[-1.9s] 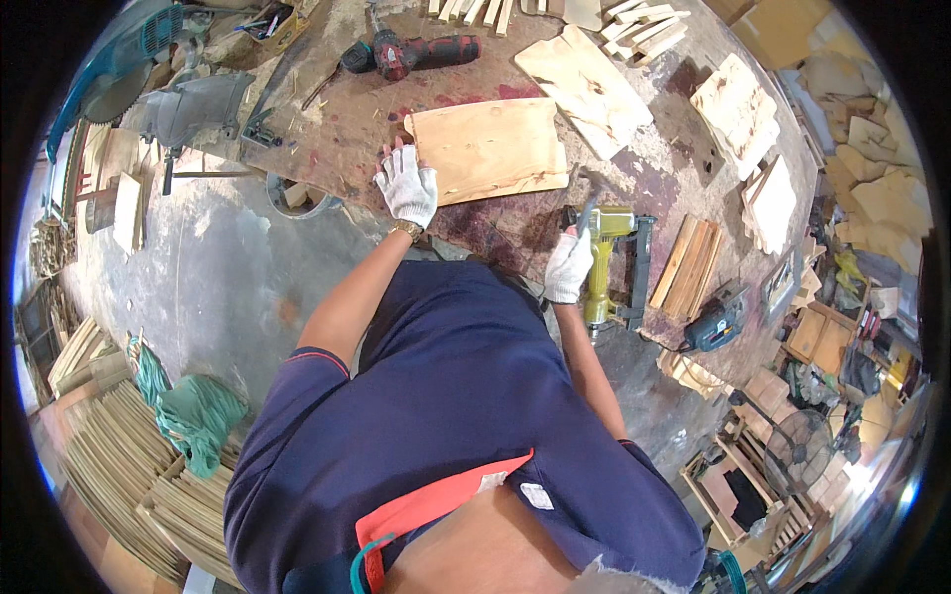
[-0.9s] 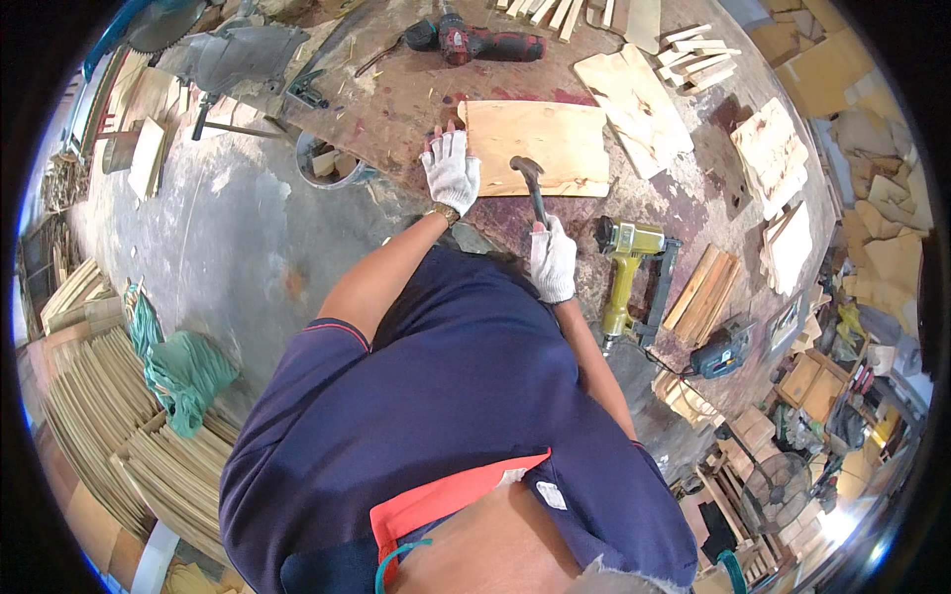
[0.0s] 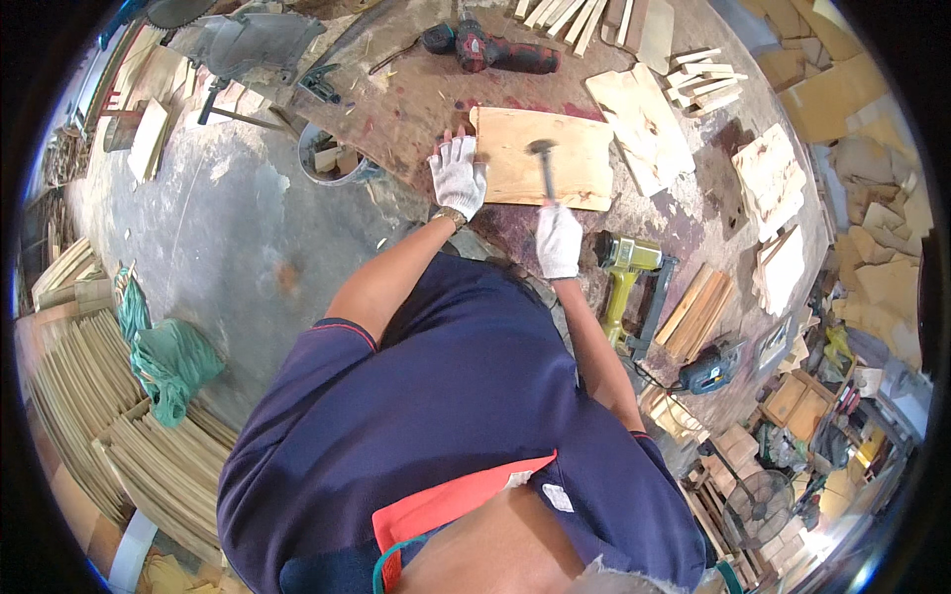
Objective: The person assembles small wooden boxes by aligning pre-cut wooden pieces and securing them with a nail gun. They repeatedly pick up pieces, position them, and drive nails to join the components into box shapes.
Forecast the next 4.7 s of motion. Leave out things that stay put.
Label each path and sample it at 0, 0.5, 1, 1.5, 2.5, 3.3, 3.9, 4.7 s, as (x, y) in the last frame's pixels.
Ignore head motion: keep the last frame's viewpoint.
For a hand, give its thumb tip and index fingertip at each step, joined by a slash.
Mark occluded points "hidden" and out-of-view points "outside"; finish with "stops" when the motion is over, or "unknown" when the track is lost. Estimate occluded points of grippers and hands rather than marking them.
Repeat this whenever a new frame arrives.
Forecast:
claw hammer with metal handle: (547, 175) (537, 176) (563, 152) (508, 164) (559, 168) (621, 177) (639, 142) (605, 129)
right hand: (546, 205)/(546, 218) (545, 194)/(548, 212) (543, 183)/(543, 199) (515, 193)/(527, 207) (554, 192)/(557, 208) (599, 195)/(584, 203) (607, 161)/(605, 169) (599, 147)/(594, 163)

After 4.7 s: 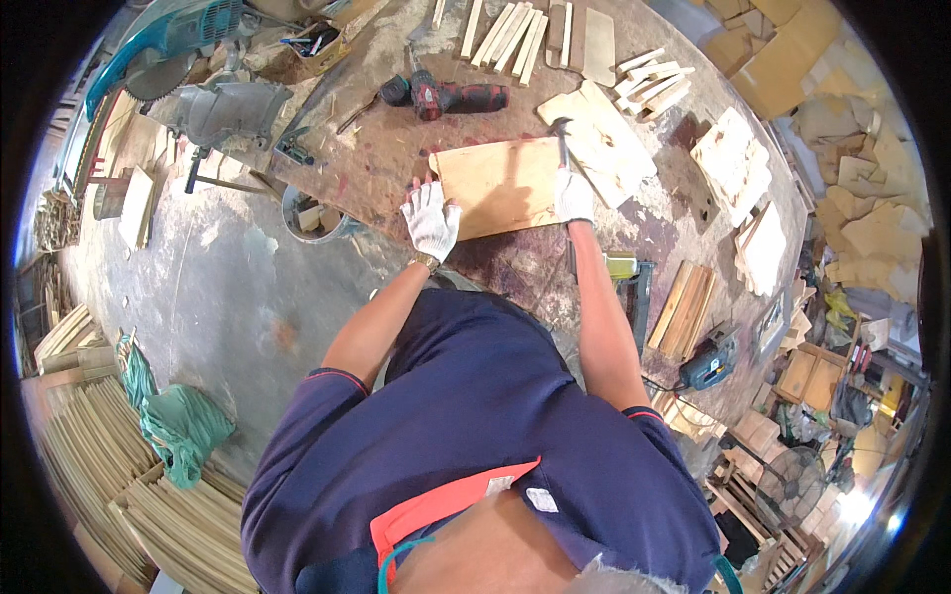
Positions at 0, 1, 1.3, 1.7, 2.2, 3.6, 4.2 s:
claw hammer with metal handle: (563, 151) (531, 162) (528, 160) (531, 149) (517, 149) (499, 165) (644, 250)
left hand: (454, 204)/(436, 181) (456, 201)/(436, 178) (455, 202)/(435, 178) (452, 202)/(438, 182) (453, 201)/(440, 179) (457, 205)/(442, 180) (459, 176)/(436, 175)
right hand: (560, 169)/(559, 185) (535, 175)/(538, 183) (523, 179)/(532, 191) (529, 176)/(538, 186) (514, 175)/(517, 189) (504, 186)/(514, 197) (636, 261)/(643, 261)

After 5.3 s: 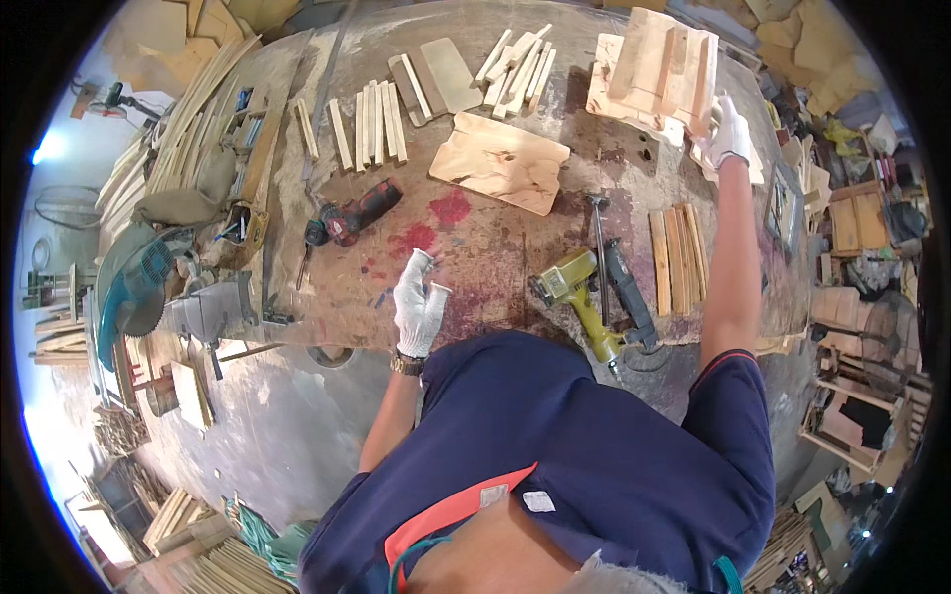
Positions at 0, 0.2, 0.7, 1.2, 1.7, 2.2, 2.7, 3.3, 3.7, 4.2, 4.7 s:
claw hammer with metal handle: (600, 252) (600, 252) (598, 243) (625, 187) stops
plain notched wooden panel with attached strips: (664, 71) (642, 67) stops
notched wooden panel with dark knots: (501, 162) (501, 162) (504, 156) (497, 185) (466, 264) (488, 272) stops
yellow-green nail gun: (587, 300) (587, 300) (587, 300) (587, 300) (593, 280) (623, 272) (624, 259) stops
bunch of pale wooden strips: (517, 70) (517, 70) (517, 70) (517, 70) (517, 70) (517, 70) (518, 73) (525, 132) stops
pale wooden strip: hidden hidden hidden hidden hidden hidden hidden hidden (508, 150) (492, 182) (492, 295)
left hand: (443, 272)/(434, 249) (438, 280)/(428, 264) (500, 186)/(489, 169) (511, 185)/(496, 148) (470, 261)/(441, 231) (501, 258)/(479, 222) (496, 59)/(477, 55) (505, 157)/(495, 131) (494, 176)/(490, 154) (454, 229)/(461, 208) (453, 299)/(450, 285)
right hand: (710, 109)/(697, 110) (648, 159)/(645, 162) (600, 297)/(610, 284) (644, 219)/(655, 210) (548, 301)/(537, 273) (590, 254)/(597, 215) (542, 116)/(565, 105) (527, 161)/(553, 148) (532, 211)/(552, 192) (581, 262)/(584, 249) (544, 291)/(547, 304)

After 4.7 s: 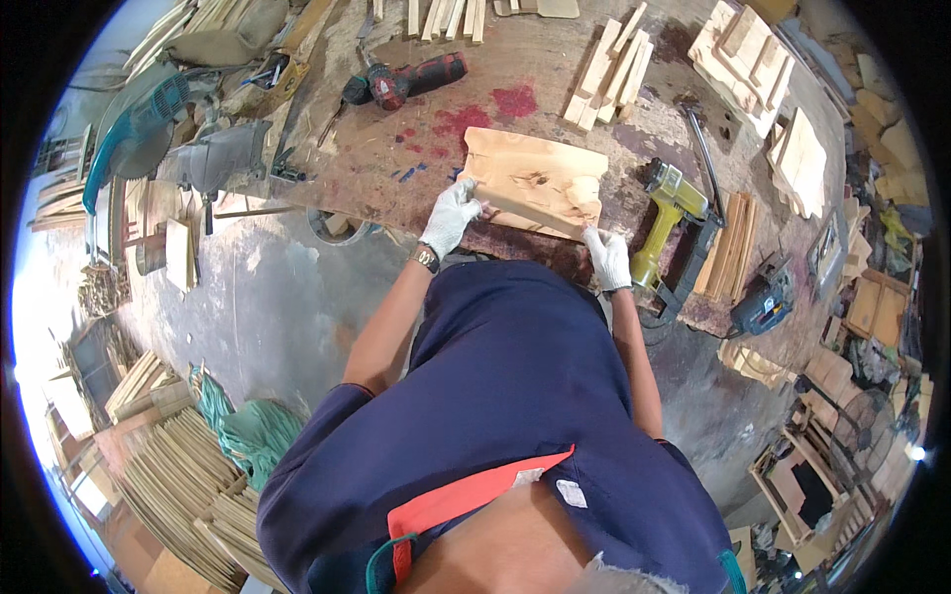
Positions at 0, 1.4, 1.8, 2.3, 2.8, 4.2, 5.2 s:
pale wooden strip: (528, 211) (533, 177) stops
left hand: (485, 201)/(486, 187) (471, 190)/(473, 179) (471, 190)/(472, 176) (468, 191)/(472, 179) (471, 192)/(467, 180) (458, 175)/(455, 172) (471, 167)/(464, 166)
right hand: (583, 226)/(580, 241) (590, 197)/(590, 196) (590, 202)/(590, 198) (595, 208)/(594, 203) (592, 202)/(591, 199) (571, 229)/(573, 220) (597, 204)/(591, 209)

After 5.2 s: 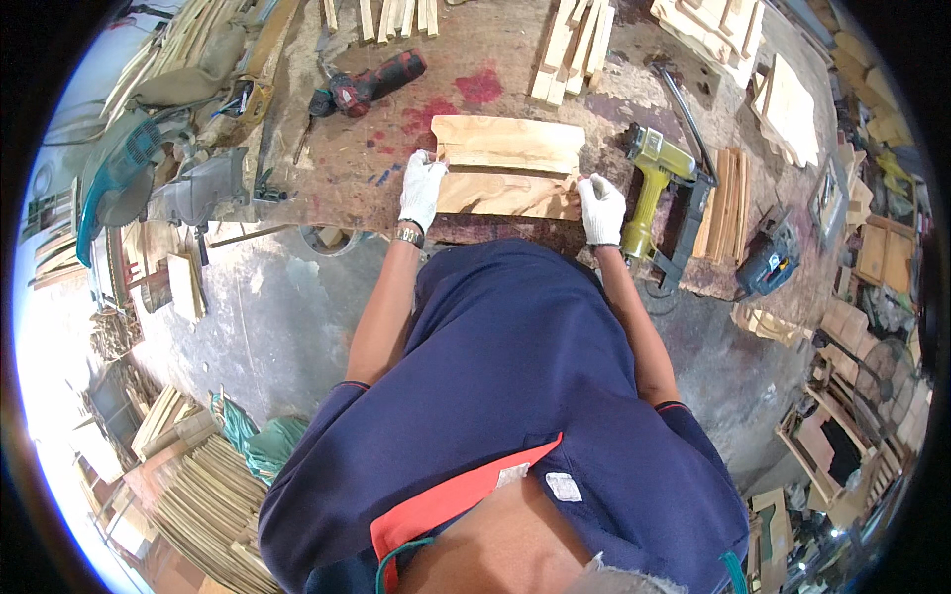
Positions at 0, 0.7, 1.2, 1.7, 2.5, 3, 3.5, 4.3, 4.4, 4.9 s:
yellow-green nail gun: (661, 187) (661, 187) (661, 187) (661, 187) (661, 187) (661, 187) (664, 185) (625, 202) (624, 201) (615, 192)
left hand: (446, 160)/(439, 160) (444, 160)/(441, 158) (444, 159)/(442, 158) (442, 154)/(438, 165) (453, 156)/(445, 165) (454, 156)/(444, 164) (455, 153)/(444, 163) (461, 154)/(446, 166) stops
right hand: (580, 179)/(575, 184) (572, 173)/(572, 172) (569, 172)/(570, 172) (573, 171)/(571, 173) (571, 172)/(569, 175) (571, 174)/(570, 175) (634, 190)/(684, 181) (614, 214)/(611, 204) (612, 213)/(611, 205) (600, 208)/(597, 196)

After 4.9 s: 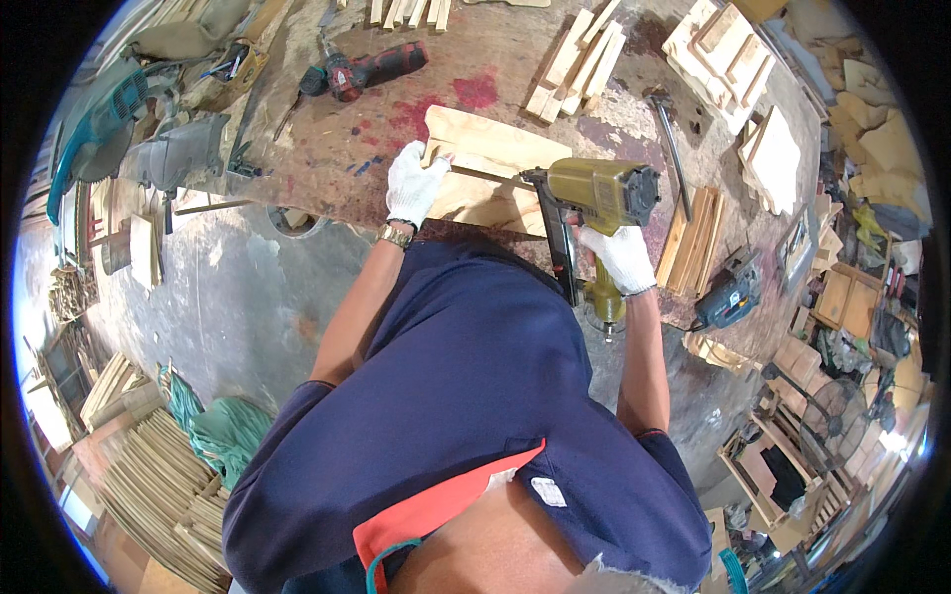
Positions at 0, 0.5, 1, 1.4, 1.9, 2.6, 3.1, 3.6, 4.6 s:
notched wooden panel with dark knots: (495, 169) (495, 169) (495, 169) (474, 167) (488, 152) stops
yellow-green nail gun: (596, 220) (570, 203) (545, 192) (596, 200) (616, 218) stops
pale wooden strip: (495, 166) (482, 162) (465, 152) (478, 161) (489, 146) stops
tan wooden strip: hidden hidden hidden hidden hidden (693, 230) (565, 154) (475, 176) (475, 187)
left hand: (450, 156)/(431, 161) (454, 154)/(433, 161) (444, 187)/(425, 139) (408, 173)/(386, 159) (410, 162)/(397, 149) (397, 174)/(380, 161) (394, 186)/(389, 179) (409, 173)/(408, 171) (408, 178)/(410, 173)
right hand: (577, 231)/(575, 218) (551, 216)/(553, 202) (529, 210)/(530, 192) (579, 210)/(587, 196) (591, 219)/(625, 198) (679, 269)/(680, 274) (601, 214)/(606, 203) (536, 206)/(543, 189) (539, 211)/(545, 208)

